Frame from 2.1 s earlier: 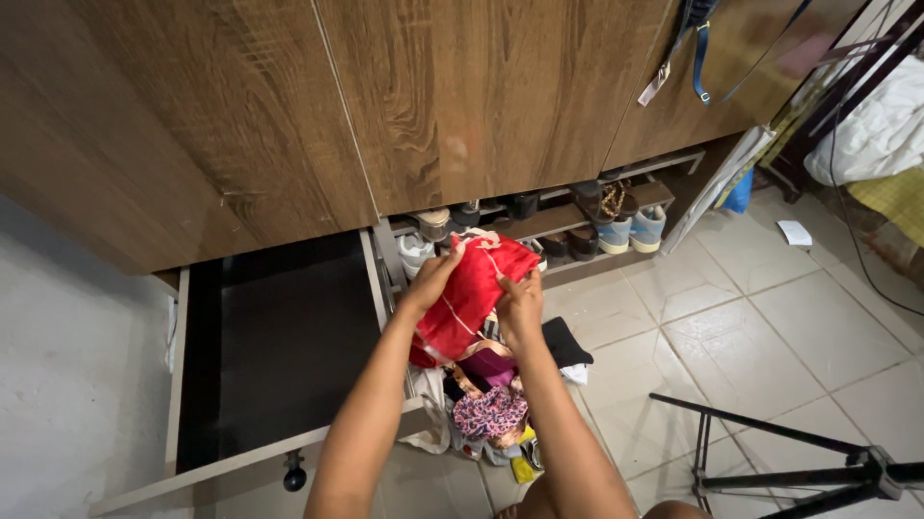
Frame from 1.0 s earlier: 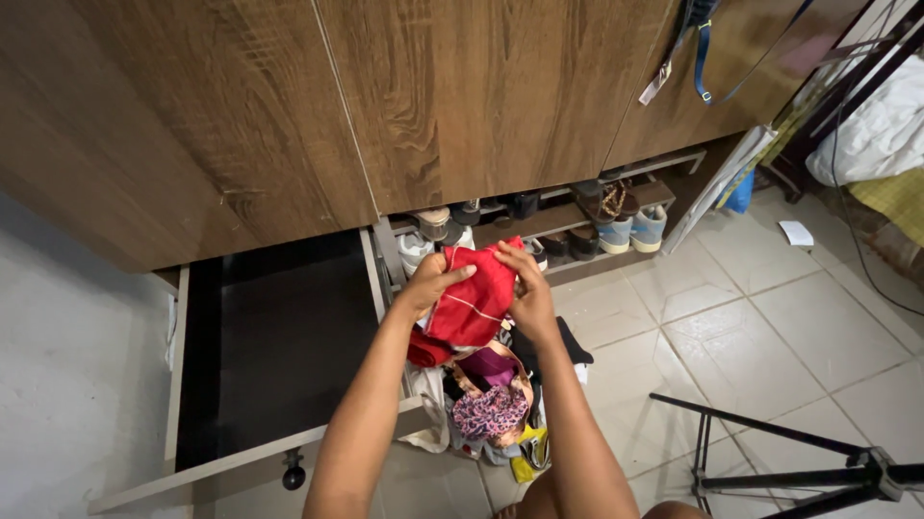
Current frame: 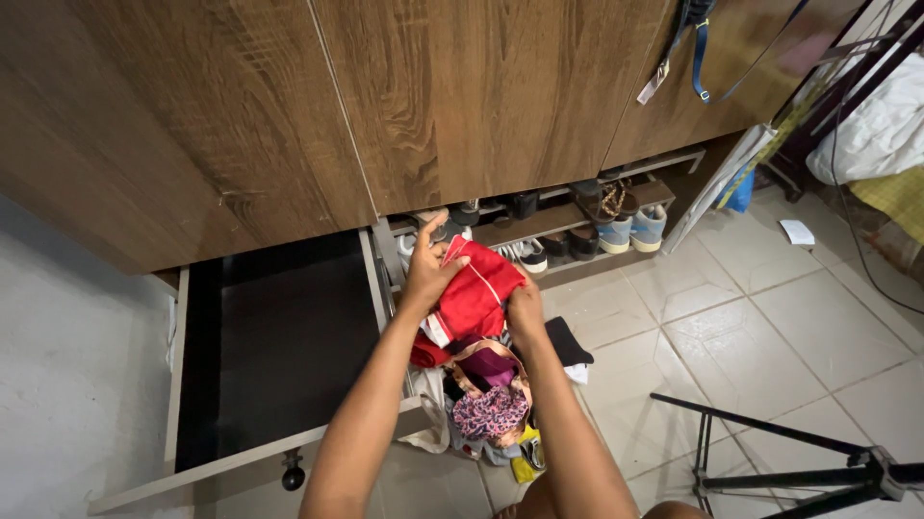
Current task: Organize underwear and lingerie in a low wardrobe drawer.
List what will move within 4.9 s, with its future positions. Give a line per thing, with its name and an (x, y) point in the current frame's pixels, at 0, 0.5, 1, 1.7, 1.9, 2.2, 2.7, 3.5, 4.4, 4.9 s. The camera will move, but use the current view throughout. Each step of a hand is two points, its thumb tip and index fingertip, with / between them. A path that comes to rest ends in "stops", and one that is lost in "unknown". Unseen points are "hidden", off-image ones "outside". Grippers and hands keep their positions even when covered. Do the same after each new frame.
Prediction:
red patterned satin scarf: (474, 293) (484, 282) (489, 290) (494, 288) (511, 288) (512, 285) (505, 307) (495, 306) (493, 299) (490, 297)
left hand: (468, 261)/(444, 214) (483, 272)/(480, 252) (445, 245)/(479, 261) (481, 319)/(490, 292) (481, 332)/(490, 314) (477, 321)/(486, 301) (491, 289)/(501, 277) (495, 288)/(496, 274) (480, 259)/(479, 259) (471, 258)/(495, 251)
right hand: (504, 279)/(496, 263) (517, 269)/(505, 260) (515, 269)/(511, 260) (522, 274)/(531, 245) (540, 265)/(531, 259) (549, 263)/(553, 249) (507, 280)/(527, 246) (489, 272)/(505, 270) (509, 272)/(515, 272) (490, 280)/(497, 261)

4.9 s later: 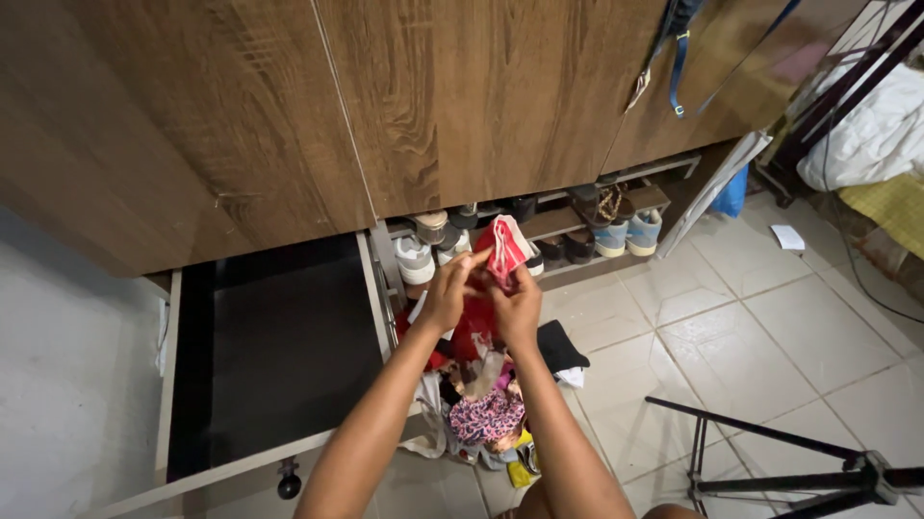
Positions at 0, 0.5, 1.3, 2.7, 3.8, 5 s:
red patterned satin scarf: (484, 296) (414, 298) (366, 292) (391, 309) (418, 276) (318, 319)
left hand: (465, 257)/(489, 250) (412, 263)/(412, 233) (343, 269)/(355, 253) (362, 263)/(365, 246) (379, 273)/(409, 295) (316, 304)/(324, 293)
right hand: (484, 278)/(491, 260) (425, 236)/(432, 211) (390, 210)/(403, 196) (424, 282)/(420, 283) (435, 281)/(445, 271) (378, 338)/(395, 300)

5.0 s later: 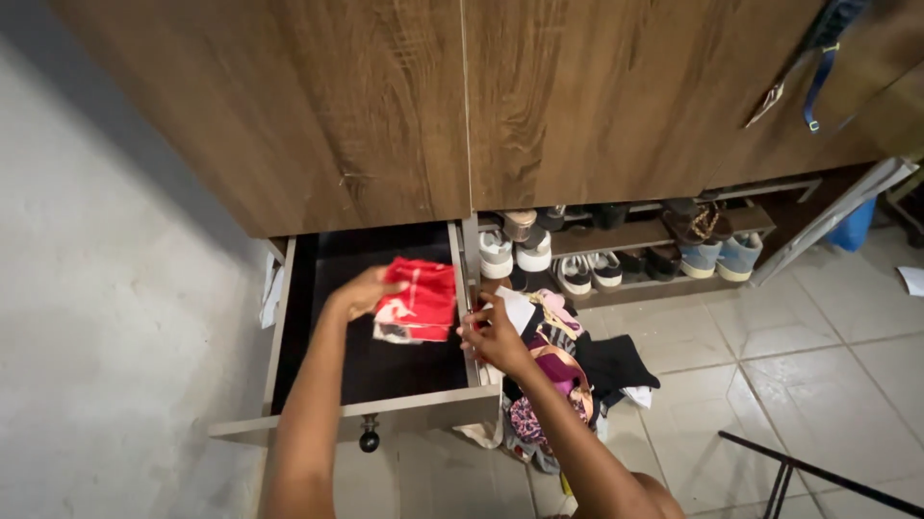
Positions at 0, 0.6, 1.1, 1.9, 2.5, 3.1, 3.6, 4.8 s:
red patterned satin scarf: (416, 300) (354, 294) (346, 278) (334, 286) stops
plain red bra: (490, 336) (490, 336) (490, 336) (490, 336) (490, 336) (490, 336) (485, 347) (601, 299)
left hand: (408, 287)/(415, 278) (347, 282)/(340, 265) (387, 315)/(365, 291) (470, 302)/(470, 274) (577, 304)/(557, 282) (493, 349)/(480, 349) (493, 356)/(480, 360) (572, 272)/(564, 263)
right hand: (464, 327)/(482, 294) (446, 351)/(459, 305) (451, 350)/(460, 307) (488, 317)/(488, 297) (565, 315)/(565, 307) (513, 364)/(516, 345) (508, 360)/(509, 332) (580, 291)/(568, 288)

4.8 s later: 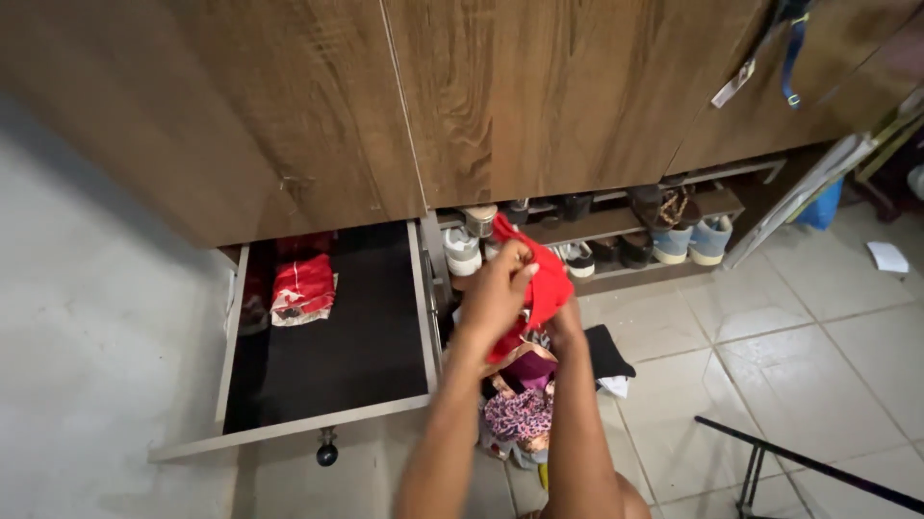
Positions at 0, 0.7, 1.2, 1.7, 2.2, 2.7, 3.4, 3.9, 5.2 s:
plain red bra: (537, 285) (512, 269) (439, 280) (464, 314) (454, 328) (461, 284) (489, 287) (464, 286) (227, 360)
left hand: (529, 260)/(522, 251) (493, 263)/(492, 255) (466, 248)/(469, 233) (475, 247)/(468, 222) (469, 257)/(472, 263) (439, 235)/(434, 232) (463, 243)/(459, 243) (501, 264)/(501, 254) (407, 274)/(384, 270)
right hand: (548, 277)/(537, 274) (535, 286)/(573, 232) (470, 306)/(495, 248) (510, 302)/(511, 261) (511, 310)/(508, 292) (556, 283)/(558, 277) (573, 264)/(574, 263) (501, 277)/(517, 253) (456, 270)/(452, 259)

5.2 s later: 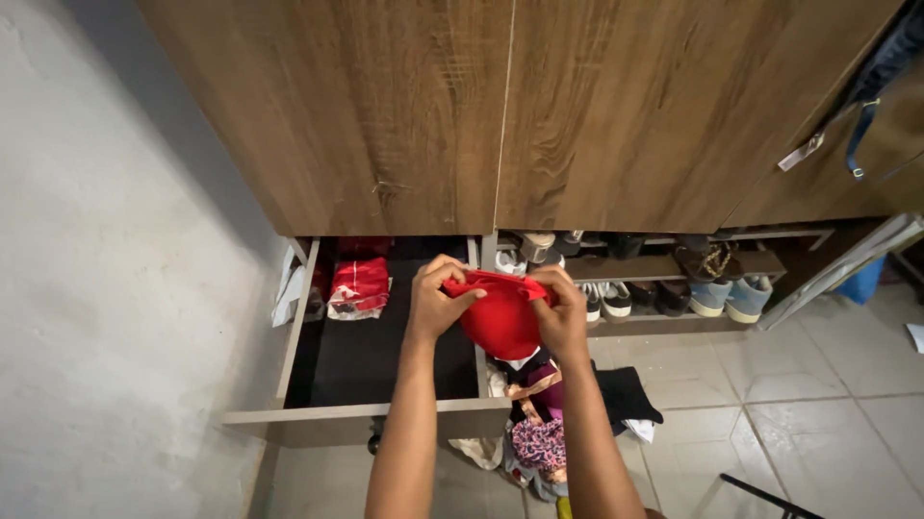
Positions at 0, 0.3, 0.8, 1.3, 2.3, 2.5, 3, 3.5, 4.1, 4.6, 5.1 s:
plain red bra: (501, 313) (499, 317) (489, 309) (521, 269) (476, 280) (473, 281) (505, 280) (502, 300) (418, 283) (441, 278) (430, 278)
left hand: (485, 288)/(460, 282) (471, 284)/(456, 283) (463, 269)/(454, 240) (474, 271)/(483, 253) (432, 266)/(486, 261) (424, 263)/(479, 248) (470, 281)/(485, 267) (489, 294)/(493, 279) (420, 273)/(414, 266) (441, 282)/(413, 253) (439, 322)/(426, 281)
right hand: (528, 291)/(527, 281) (533, 287)/(538, 272) (518, 286)/(522, 272) (558, 274)/(549, 264) (514, 294)/(502, 292) (505, 302)/(496, 297) (554, 274)/(540, 260) (540, 278)/(532, 273) (448, 317)/(476, 287) stops

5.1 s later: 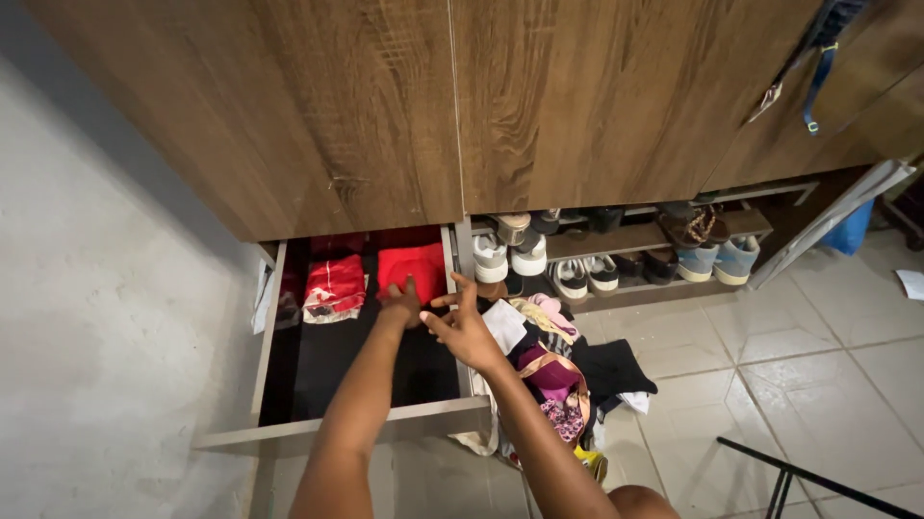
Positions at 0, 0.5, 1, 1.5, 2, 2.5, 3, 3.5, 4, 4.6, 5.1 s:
pale yellow underwear: (539, 319) (539, 319) (539, 319) (539, 319) (539, 319) (539, 319) (560, 315) (569, 319) (595, 311) (627, 332) (579, 337)
left hand: (424, 317)/(408, 275) (429, 314)/(416, 268) (499, 304)/(506, 272) (563, 324)/(554, 309) (526, 359)/(497, 340) (546, 349)/(543, 336) (545, 341)/(545, 336) (556, 342)/(557, 332) (576, 298)/(573, 293) (544, 267)/(556, 244) (495, 270)/(504, 270)
right hand: (425, 316)/(454, 275) (427, 323)/(453, 276) (499, 301)/(498, 279) (546, 325)/(541, 309) (534, 372)/(530, 365) (544, 364)/(545, 354) (548, 361)/(549, 345) (555, 354)/(558, 342) (560, 341)/(569, 327) (630, 298)/(630, 283) (645, 276)/(629, 262)

